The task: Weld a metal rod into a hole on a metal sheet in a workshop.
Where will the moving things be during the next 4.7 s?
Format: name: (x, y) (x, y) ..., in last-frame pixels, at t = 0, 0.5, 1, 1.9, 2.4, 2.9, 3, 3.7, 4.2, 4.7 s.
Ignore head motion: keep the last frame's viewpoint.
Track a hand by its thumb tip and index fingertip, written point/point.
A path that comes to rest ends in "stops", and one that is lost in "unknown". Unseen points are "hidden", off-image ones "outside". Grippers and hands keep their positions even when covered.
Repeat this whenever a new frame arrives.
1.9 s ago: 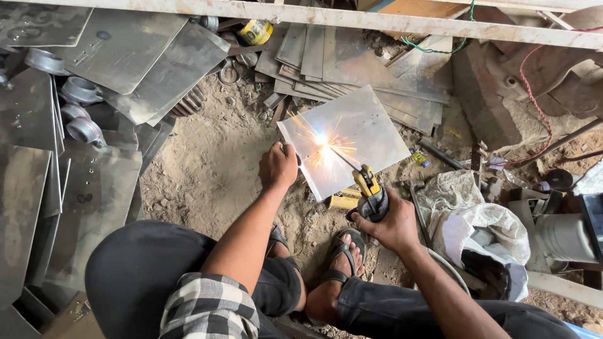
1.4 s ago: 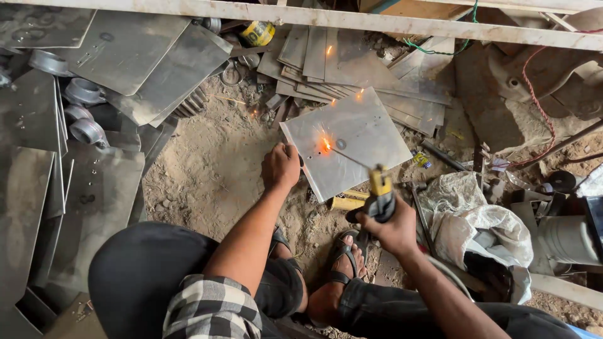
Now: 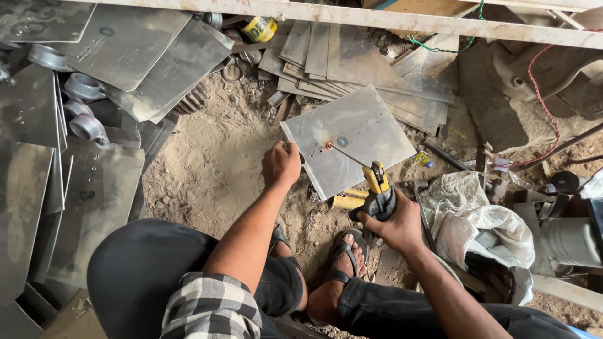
yellow and black welding electrode holder with rod: (380, 191) (380, 191) (378, 190) (378, 191) (383, 193) (379, 190) (377, 190) (368, 197) (379, 191) (375, 192)
left hand: (289, 141)/(289, 153) (289, 143)/(289, 156) (289, 142)/(288, 154) (289, 142)/(288, 153) (295, 159)/(286, 145) (289, 142)/(287, 152) stops

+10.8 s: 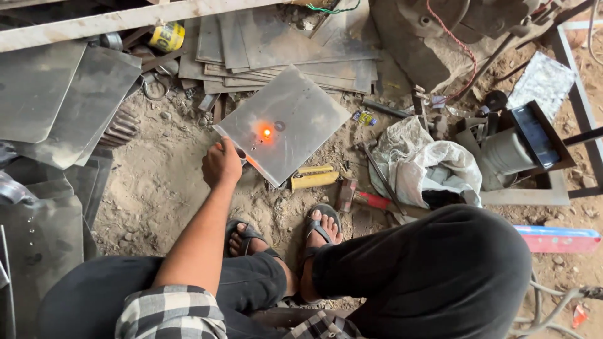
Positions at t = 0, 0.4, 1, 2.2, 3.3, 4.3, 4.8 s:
rectangular metal sheet with holes: (283, 124) (280, 126) (284, 129) (283, 137) (278, 131) stops
red-handled hammer: (375, 202) (375, 202) (375, 202) (383, 166) (300, 147) (323, 87) (312, 118)
left hand: (225, 137)/(228, 152) (226, 137)/(230, 151) (229, 137)/(232, 153) (231, 138)/(237, 152) (235, 143)/(233, 149) stops

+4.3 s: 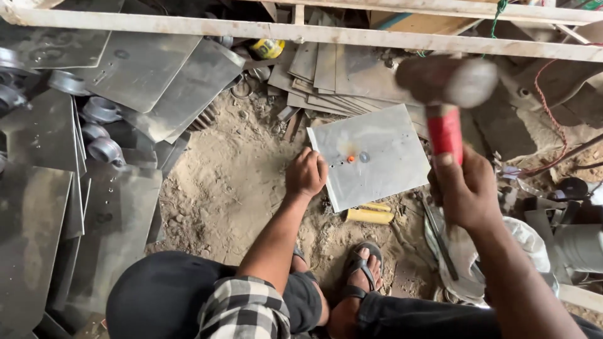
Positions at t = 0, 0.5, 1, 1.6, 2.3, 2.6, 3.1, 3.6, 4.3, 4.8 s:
red-handled hammer: (446, 135) (414, 158) (379, 171) (382, 175) (405, 162) (392, 173) (471, 155) (447, 130) (461, 155) (473, 130)
right hand: (431, 158)/(425, 172) (412, 181)/(411, 195) (381, 188)/(380, 206) (383, 192)/(386, 205) (409, 181)/(407, 200) (392, 183)/(393, 198) (425, 177)/(431, 181) (423, 159)/(421, 169) (410, 168)/(403, 182) (451, 163)/(433, 175)

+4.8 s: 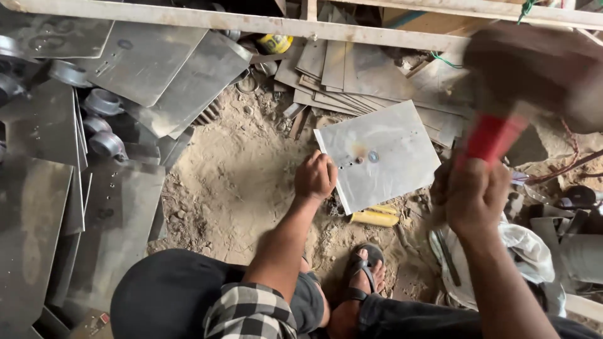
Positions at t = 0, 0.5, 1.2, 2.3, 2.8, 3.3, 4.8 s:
rectangular metal sheet with holes: (379, 156) (377, 155) (376, 160) (373, 152) (381, 159) (362, 152) (379, 162)
red-handled hammer: (492, 137) (476, 146) (506, 159) (529, 136) (461, 147) (414, 159) (384, 187)
right hand: (466, 170)/(446, 180) (455, 172)/(450, 187) (450, 173)/(439, 179) (494, 170)/(466, 180) (453, 172)/(442, 192) (420, 202)/(425, 197) (391, 201)/(395, 218)

